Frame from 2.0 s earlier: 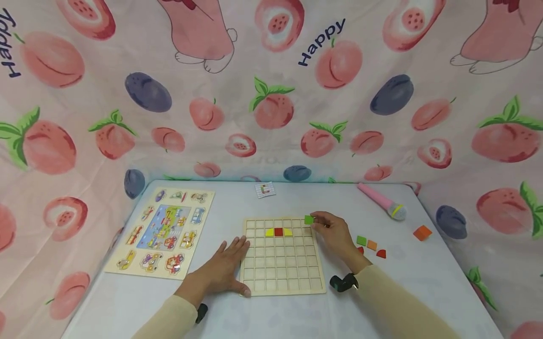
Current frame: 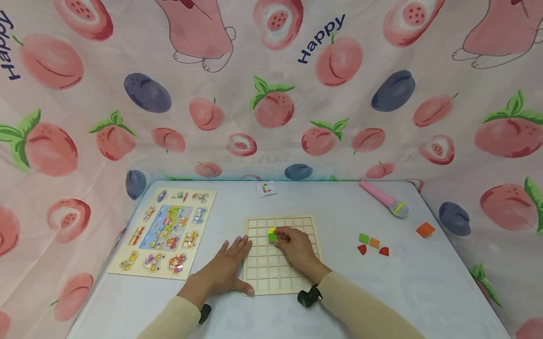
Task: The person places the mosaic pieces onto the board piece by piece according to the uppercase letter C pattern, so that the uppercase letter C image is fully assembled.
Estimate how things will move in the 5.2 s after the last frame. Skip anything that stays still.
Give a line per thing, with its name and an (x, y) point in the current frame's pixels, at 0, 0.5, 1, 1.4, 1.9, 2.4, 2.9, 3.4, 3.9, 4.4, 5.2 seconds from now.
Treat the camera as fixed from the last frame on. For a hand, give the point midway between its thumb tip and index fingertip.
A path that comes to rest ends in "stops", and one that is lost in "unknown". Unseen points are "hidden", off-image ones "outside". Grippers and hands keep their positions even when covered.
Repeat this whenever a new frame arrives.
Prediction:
green square mosaic tile: (364, 238) (364, 238) (364, 238) (364, 238) (364, 238) (364, 238) (364, 238) (360, 229) (359, 228) (361, 224) (356, 217)
right hand: (275, 238) (275, 239) (275, 239) (275, 240) (275, 237) (311, 226) (366, 231) (364, 229) (362, 228) (363, 224) (360, 216)

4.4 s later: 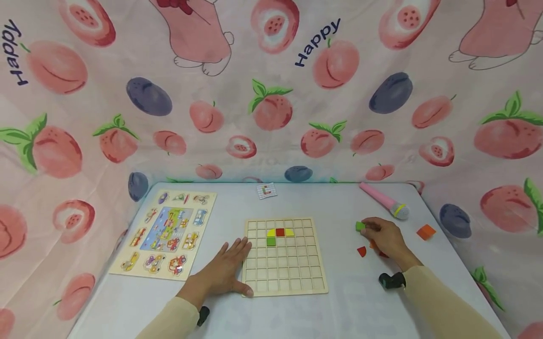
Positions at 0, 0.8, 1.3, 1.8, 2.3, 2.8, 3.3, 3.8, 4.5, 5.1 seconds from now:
green square mosaic tile: (361, 226) (355, 218) (340, 216) (325, 216) (312, 221) (299, 227) (283, 237) (276, 245) (272, 250) (272, 251)
right hand: (362, 226) (360, 217) (345, 215) (329, 216) (316, 221) (303, 228) (286, 237) (278, 246) (275, 250) (275, 250)

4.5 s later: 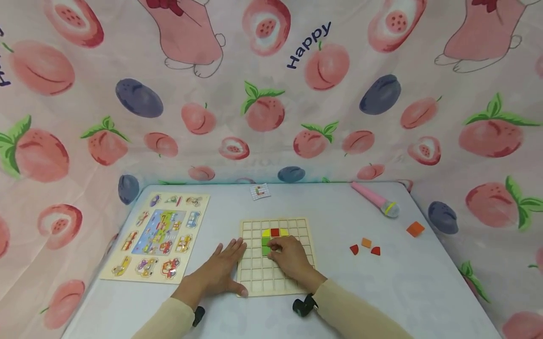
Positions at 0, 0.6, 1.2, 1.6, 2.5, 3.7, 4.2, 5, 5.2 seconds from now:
red quarter-circle mosaic tile: (355, 250) (355, 250) (355, 250) (355, 250) (355, 250) (339, 240) (338, 241) (331, 229) (326, 227)
right hand: (269, 251) (270, 250) (273, 241) (295, 231) (372, 241) (342, 239) (341, 241) (336, 230) (331, 228)

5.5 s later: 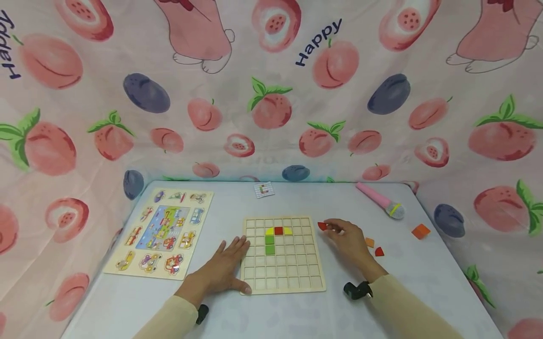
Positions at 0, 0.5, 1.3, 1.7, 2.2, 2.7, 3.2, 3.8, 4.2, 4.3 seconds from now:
red quarter-circle mosaic tile: (322, 226) (307, 227) (276, 251) (271, 259) stops
right hand: (326, 226) (311, 227) (277, 250) (272, 259) (274, 260) (275, 260) (276, 258) (296, 240) (333, 228) (339, 227)

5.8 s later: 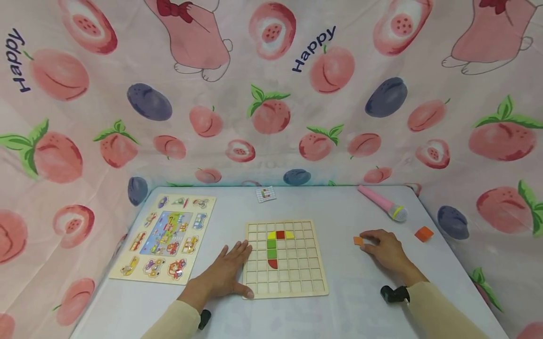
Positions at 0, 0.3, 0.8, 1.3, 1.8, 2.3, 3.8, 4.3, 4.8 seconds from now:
small orange square mosaic tile: (358, 241) (357, 240) (353, 231) (339, 225) (320, 228) (302, 241) (282, 263) stops
right hand: (362, 241) (361, 240) (357, 230) (344, 225) (324, 228) (306, 240) (285, 263) stops

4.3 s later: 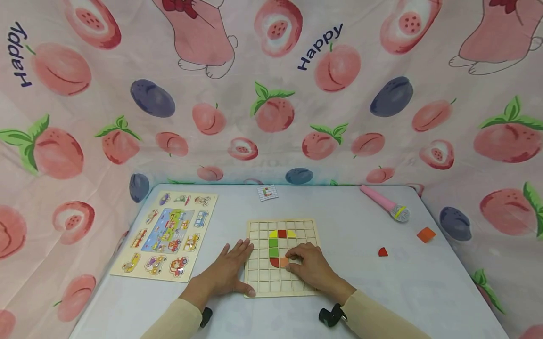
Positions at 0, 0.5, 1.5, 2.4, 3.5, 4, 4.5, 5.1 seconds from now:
red quarter-circle mosaic tile: (383, 252) (383, 252) hidden (381, 249) (367, 250) (369, 245) (357, 237) (331, 236)
right hand: (287, 262) (288, 260) (362, 237) (382, 251) (366, 250) (366, 246) (359, 237) (333, 235)

